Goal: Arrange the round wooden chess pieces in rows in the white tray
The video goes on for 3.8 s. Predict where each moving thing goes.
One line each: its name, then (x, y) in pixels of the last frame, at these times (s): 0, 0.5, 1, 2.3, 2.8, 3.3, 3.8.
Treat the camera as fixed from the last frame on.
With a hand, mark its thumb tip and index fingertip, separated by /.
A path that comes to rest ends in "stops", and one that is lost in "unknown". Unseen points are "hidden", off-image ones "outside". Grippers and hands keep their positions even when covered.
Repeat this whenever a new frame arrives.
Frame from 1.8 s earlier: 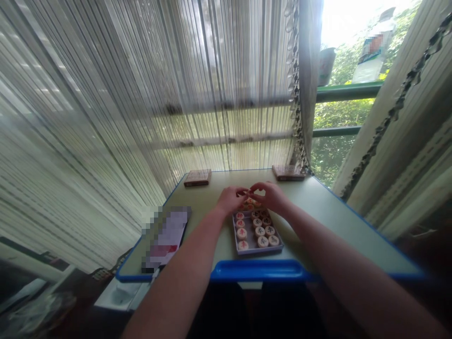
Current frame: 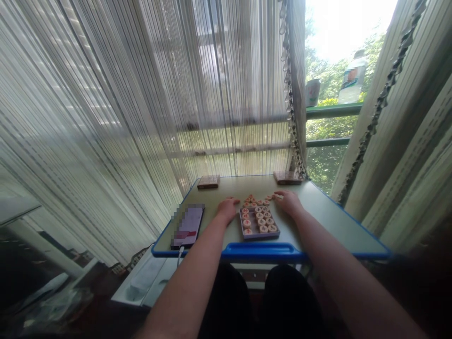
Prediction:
left hand: (235, 205)/(241, 202) (238, 207)/(242, 203) (238, 207)/(242, 204) (231, 204)/(237, 205) (240, 198)/(244, 197) (254, 197)/(254, 194) (249, 193)/(252, 189)
right hand: (275, 196)/(275, 194) (276, 200)/(275, 200) (276, 200)/(274, 194) (282, 210)/(283, 209) (278, 205)/(278, 202) (260, 196)/(261, 194) (260, 200)/(261, 199)

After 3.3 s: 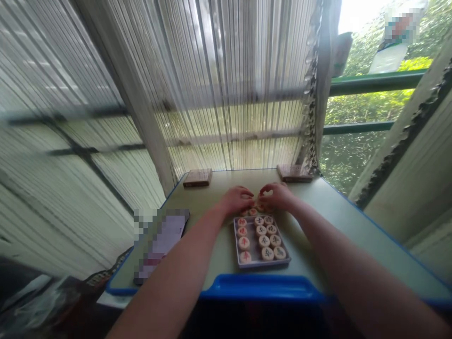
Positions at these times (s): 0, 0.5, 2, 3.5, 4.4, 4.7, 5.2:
left hand: (254, 203)/(254, 197) (247, 196)/(252, 190) (254, 199)/(254, 195) (237, 221)/(236, 217) (239, 223)/(242, 225) (234, 216)/(236, 216) (248, 192)/(248, 191)
right hand: (261, 200)/(262, 196) (261, 207)/(262, 203) (261, 194)/(262, 193) (261, 211)/(258, 206) (253, 233)/(253, 231) (259, 218)/(257, 217) (270, 192)/(273, 192)

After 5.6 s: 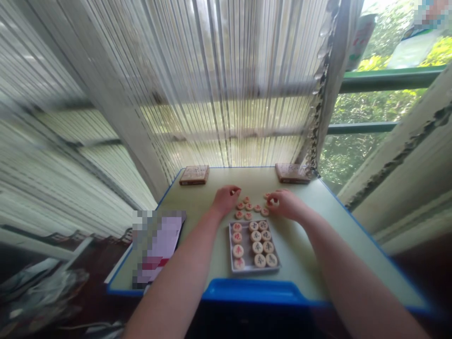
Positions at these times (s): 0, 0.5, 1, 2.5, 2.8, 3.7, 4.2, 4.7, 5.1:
left hand: (239, 190)/(240, 190) (230, 217)/(232, 211) (222, 256)/(233, 254) (231, 265)/(241, 267) (230, 261)/(243, 254) (228, 231)/(236, 226) (246, 195)/(244, 196) (251, 198)/(248, 198) (249, 191)/(250, 193)
right hand: (269, 204)/(268, 203) (253, 254)/(250, 247) (246, 279)/(243, 276) (245, 277)/(242, 271) (242, 276)/(243, 262) (261, 246)/(255, 238) (253, 199)/(249, 199) stops

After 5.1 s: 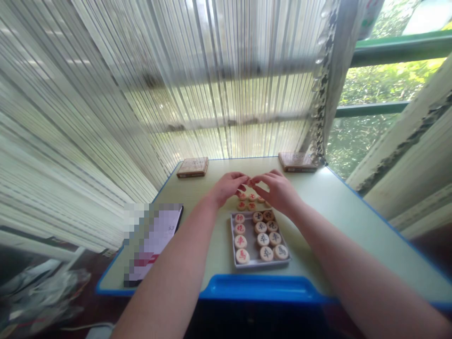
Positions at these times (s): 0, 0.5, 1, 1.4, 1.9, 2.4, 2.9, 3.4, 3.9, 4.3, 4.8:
round wooden chess piece with red character: (250, 183) (252, 185) (253, 197) (250, 219) stops
left hand: (251, 179)/(252, 181) (252, 191)/(253, 184) (245, 192)/(248, 183) (244, 199)/(246, 197) (245, 201)/(248, 199) (243, 201)/(249, 199) (245, 201)/(248, 200) (241, 204)/(245, 205) stops
right hand: (253, 187)/(252, 184) (254, 191)/(253, 187) (252, 202)/(253, 198) (252, 226)/(251, 225) (251, 226)/(249, 226) (251, 226)/(249, 225) (253, 224)/(251, 224) stops

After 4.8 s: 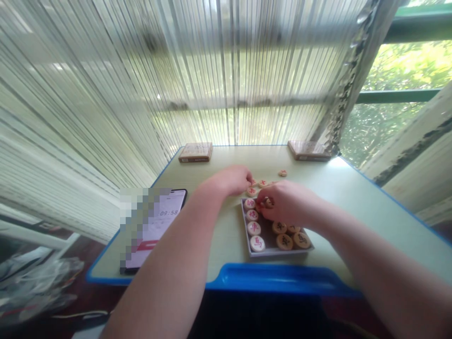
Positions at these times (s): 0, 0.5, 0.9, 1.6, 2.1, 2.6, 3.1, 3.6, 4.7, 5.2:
round wooden chess piece with red character: (282, 172) (282, 172) (282, 172) (282, 172) (282, 172) (282, 172) (282, 172) (281, 172) (267, 167) (269, 165)
round wooden chess piece: hidden hidden (261, 183) (259, 181) (264, 185) (259, 200) (260, 201) (270, 202) stops
left hand: (249, 186)/(253, 187) (244, 182)/(247, 184) (250, 175)/(253, 175) (257, 180)/(257, 179) (252, 171)/(249, 174) (250, 173)/(246, 174) (251, 176)/(248, 178) (253, 180)/(249, 181) (266, 166)/(269, 166) (269, 172)/(271, 164)
right hand: (263, 207)/(261, 208) (262, 206)/(259, 204) (284, 169)/(280, 166) (262, 183)/(262, 181) (268, 186)/(264, 183) (262, 205)/(257, 200) (261, 208)/(256, 203) (283, 170)/(281, 171) (269, 172)/(269, 166) (270, 168)/(271, 165)

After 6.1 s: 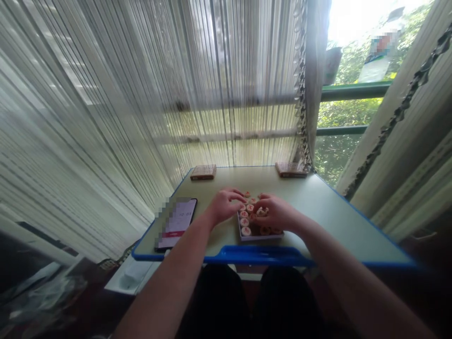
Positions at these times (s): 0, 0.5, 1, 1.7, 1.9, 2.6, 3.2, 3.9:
right hand: (254, 218)/(253, 214) (254, 220)/(255, 220) (254, 222)/(255, 221) (254, 223)/(254, 221) (253, 221)/(255, 220) (253, 219)/(254, 219) (255, 201)/(253, 202) (263, 196)/(258, 198)

